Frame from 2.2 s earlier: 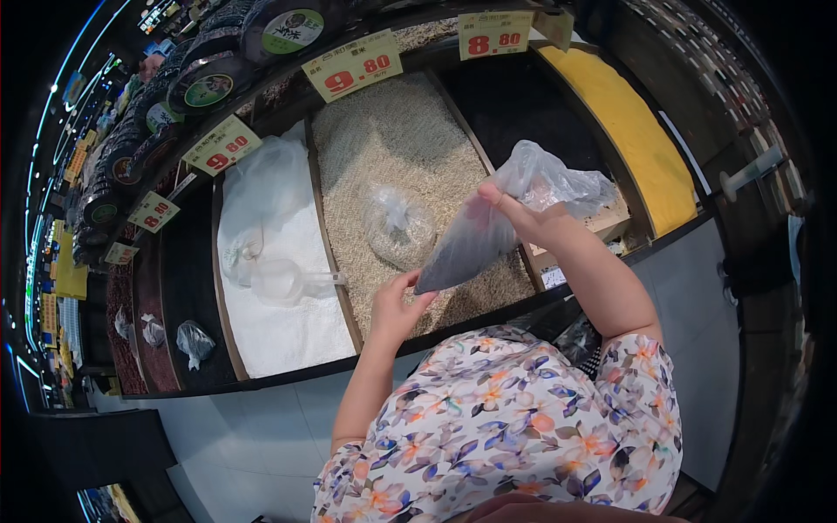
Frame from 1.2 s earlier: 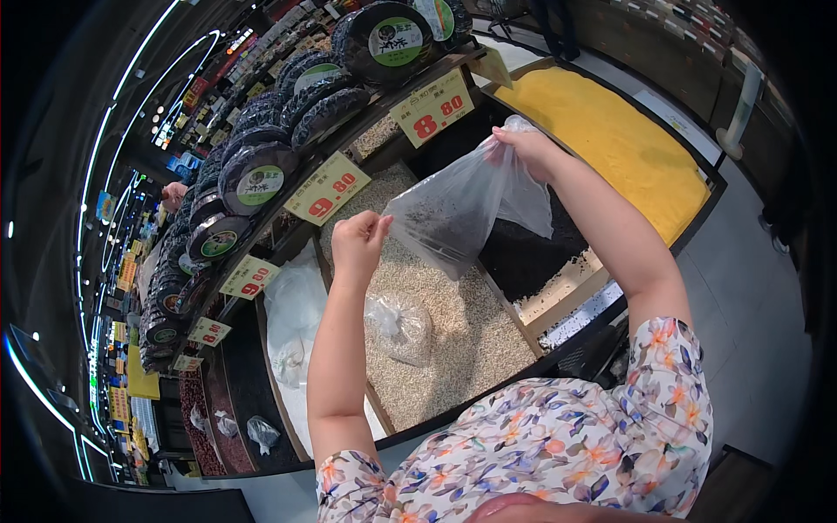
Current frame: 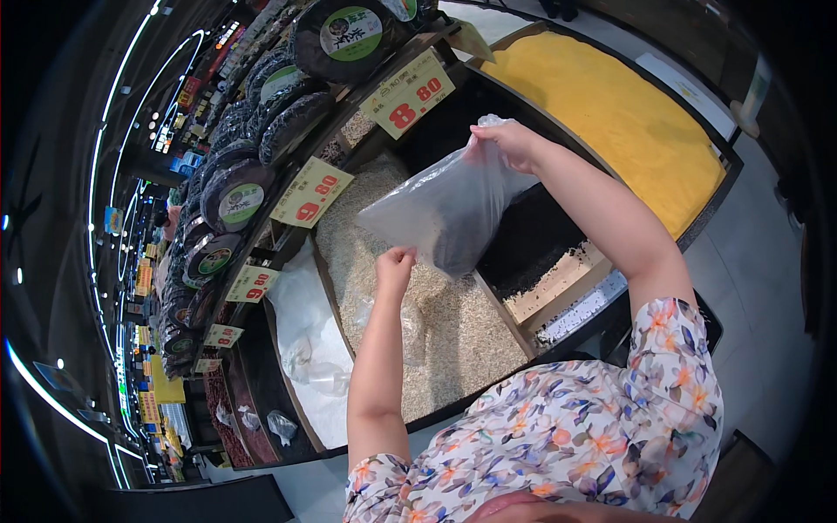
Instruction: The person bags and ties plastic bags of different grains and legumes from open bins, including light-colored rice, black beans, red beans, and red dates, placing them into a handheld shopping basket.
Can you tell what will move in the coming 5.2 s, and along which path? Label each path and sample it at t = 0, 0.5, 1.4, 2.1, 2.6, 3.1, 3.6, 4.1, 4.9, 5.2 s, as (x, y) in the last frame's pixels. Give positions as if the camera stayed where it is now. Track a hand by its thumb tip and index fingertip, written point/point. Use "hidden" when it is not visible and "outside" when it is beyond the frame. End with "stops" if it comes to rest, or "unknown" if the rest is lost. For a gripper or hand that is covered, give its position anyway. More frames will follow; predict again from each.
clear plastic bag for black rice: (451, 207) (432, 161) (425, 154) (424, 152) (422, 164) (429, 193) (430, 198) (445, 214) (438, 204) (440, 208)
left hand: (414, 246)/(414, 248) (357, 192)/(362, 199) (349, 143)/(334, 151) (356, 164)/(337, 184) (338, 182)/(335, 194) (356, 199)/(349, 200) (399, 225)/(374, 183) (390, 204)/(382, 193) (368, 224)/(347, 209) (456, 247)/(401, 206)
right hand: (472, 125)/(472, 144) (504, 95)/(502, 111) (510, 103)/(494, 118) (513, 105)/(503, 113) (509, 104)/(498, 114) (496, 129)/(486, 131) (501, 121)/(487, 124) (494, 148)/(486, 146) (502, 139)/(492, 138) (488, 171)/(477, 162)

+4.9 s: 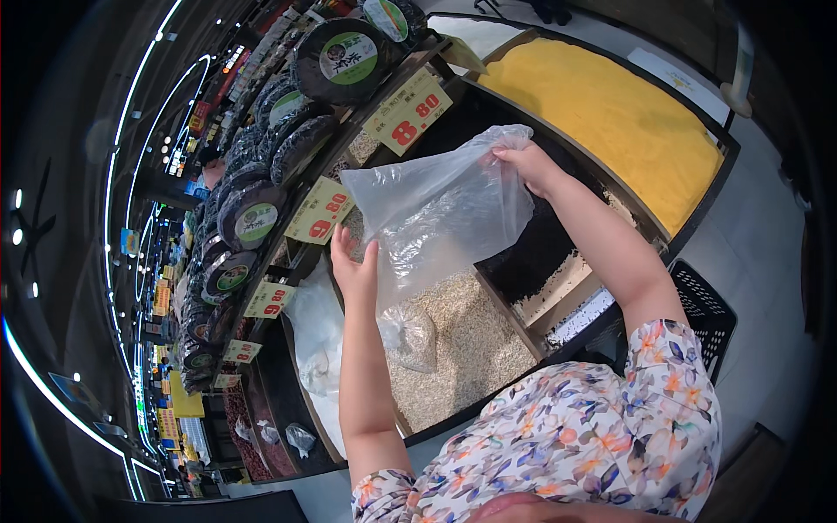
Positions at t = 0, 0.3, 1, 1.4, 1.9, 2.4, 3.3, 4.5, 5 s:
clear plastic bag for black rice: (438, 216) (443, 216) (465, 287) (482, 341) (472, 372) (455, 406) (463, 407) (468, 248) (429, 172)
left hand: (372, 238)/(352, 225) (452, 254)/(398, 218) (458, 305)/(455, 281) (489, 377)/(484, 346) (455, 393)/(450, 391) (430, 411)/(428, 402) (441, 446)/(445, 426) (386, 421)/(380, 404) outside
right hand: (494, 149)/(485, 149) (481, 181)/(471, 173) (483, 290)/(450, 268) (497, 306)/(490, 297) (504, 357)/(487, 339) (465, 400)/(466, 392) (493, 355)/(492, 354) (512, 237)/(511, 238) (440, 238)/(454, 214)

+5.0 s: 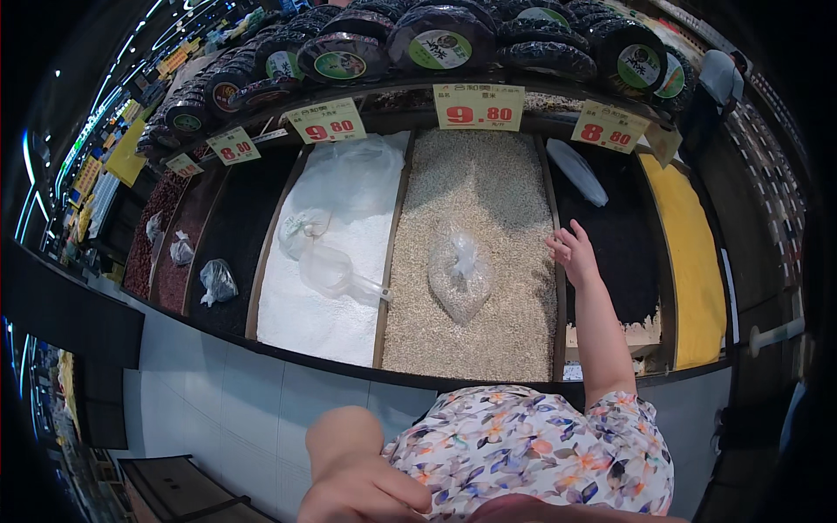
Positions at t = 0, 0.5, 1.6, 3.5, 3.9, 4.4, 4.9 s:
clear plastic bag for pale barley: (459, 273) (459, 273) (461, 268) (476, 327) (478, 333) (475, 326) (477, 322)
left hand: outside outside outside (480, 338)/(480, 325) (481, 340)/(481, 329) (488, 344)/(484, 335) (480, 339)/(491, 332)
right hand: (563, 227)/(573, 219) (488, 292)/(497, 261) (478, 237)/(470, 235) (498, 332)/(494, 322) (493, 338)/(490, 327) (493, 337)/(491, 327) (497, 332)/(493, 326)

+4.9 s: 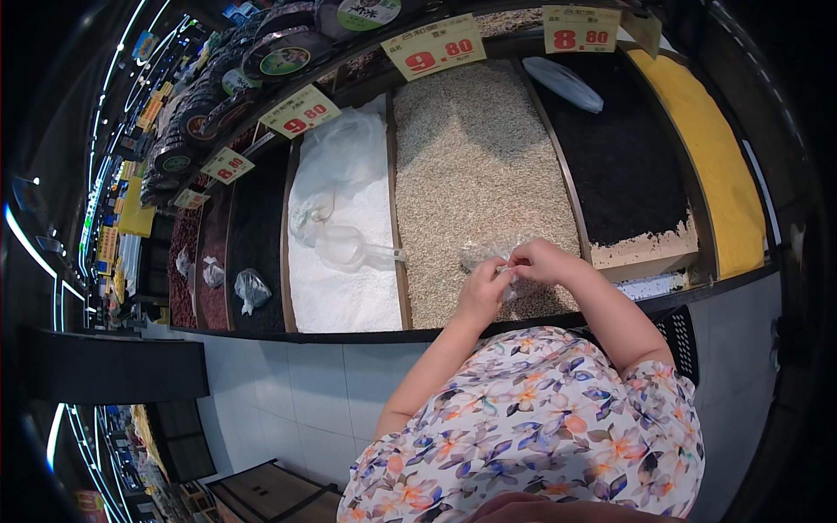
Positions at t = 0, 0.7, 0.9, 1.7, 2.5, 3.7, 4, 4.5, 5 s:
clear plastic bag for pale barley: (492, 261) (497, 263) (500, 261) (500, 261) (506, 260) (520, 265) (534, 256) (525, 232) (523, 253)
left hand: (500, 279)/(509, 269) (501, 276)/(505, 264) (506, 282)/(508, 268) (513, 282)/(507, 277) (513, 276)/(506, 270) (484, 291)/(479, 269) (485, 276)/(483, 255) (454, 291)/(454, 293) (465, 303)/(463, 306)
right hand: (517, 268)/(513, 262) (518, 273)/(511, 268) (518, 274)/(514, 270) (523, 258)/(521, 253) (530, 252)/(526, 250) (522, 260)/(515, 256) (541, 231)/(529, 230) (588, 189)/(577, 179) (580, 215)/(579, 193)

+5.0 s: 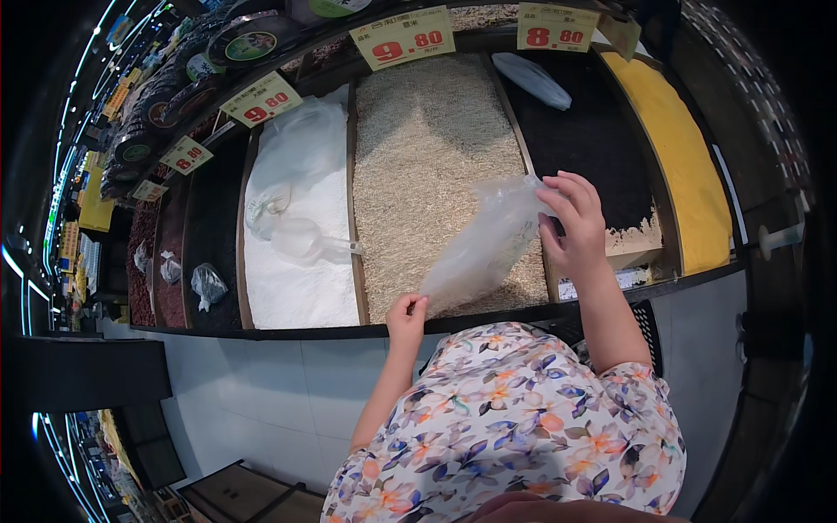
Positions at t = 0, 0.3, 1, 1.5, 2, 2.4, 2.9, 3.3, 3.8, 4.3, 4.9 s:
clear plastic bag for pale barley: (487, 246) (487, 260) (466, 293) (479, 285) (467, 286) (467, 248) (449, 208) (440, 220) (441, 232) (446, 224) (412, 162)
left hand: (425, 296)/(424, 299) (432, 302)/(428, 303) (428, 325)/(416, 312) (427, 327)/(417, 326) (428, 321)/(423, 319) (416, 311)/(410, 304) (376, 281)/(380, 275) (361, 217)/(363, 212) (397, 246)/(385, 235) (401, 254)/(399, 253) (313, 154)/(314, 157)
right hand: (547, 209)/(547, 187) (531, 222)/(530, 198) (494, 337)/(514, 314) (501, 275)/(482, 270) (479, 306)/(475, 289) (468, 229)/(454, 238) (464, 146)/(444, 162) (478, 157)/(473, 159) (474, 217)/(471, 189) (495, 197)/(492, 180) (472, 186)/(467, 183)

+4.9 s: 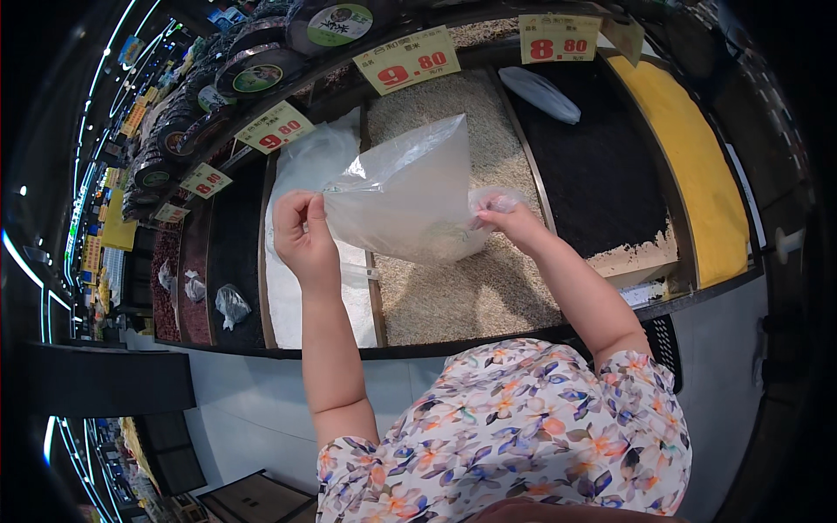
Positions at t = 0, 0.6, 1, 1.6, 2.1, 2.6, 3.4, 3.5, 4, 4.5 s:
clear plastic bag for pale barley: (416, 194) (412, 188) (417, 203) (438, 277) (462, 353) (453, 339) (431, 356) (429, 356) (424, 348) (428, 257)
left hand: (317, 195)/(318, 199) (330, 195)/(313, 179) (445, 288)/(436, 261) (434, 302)/(426, 287) (468, 344)/(478, 330) (419, 312)/(414, 297) (387, 341)/(396, 330) (386, 345)/(400, 335) (399, 349)/(401, 339) (364, 312)/(364, 297)
right hand: (479, 211)/(474, 207) (490, 186)/(478, 178) (501, 197)/(492, 184) (463, 348)/(446, 318) (490, 332)/(456, 306) (494, 337)/(485, 332) (491, 349)/(491, 344) (501, 333)/(494, 325) (502, 338)/(496, 328) (505, 227)/(500, 230)

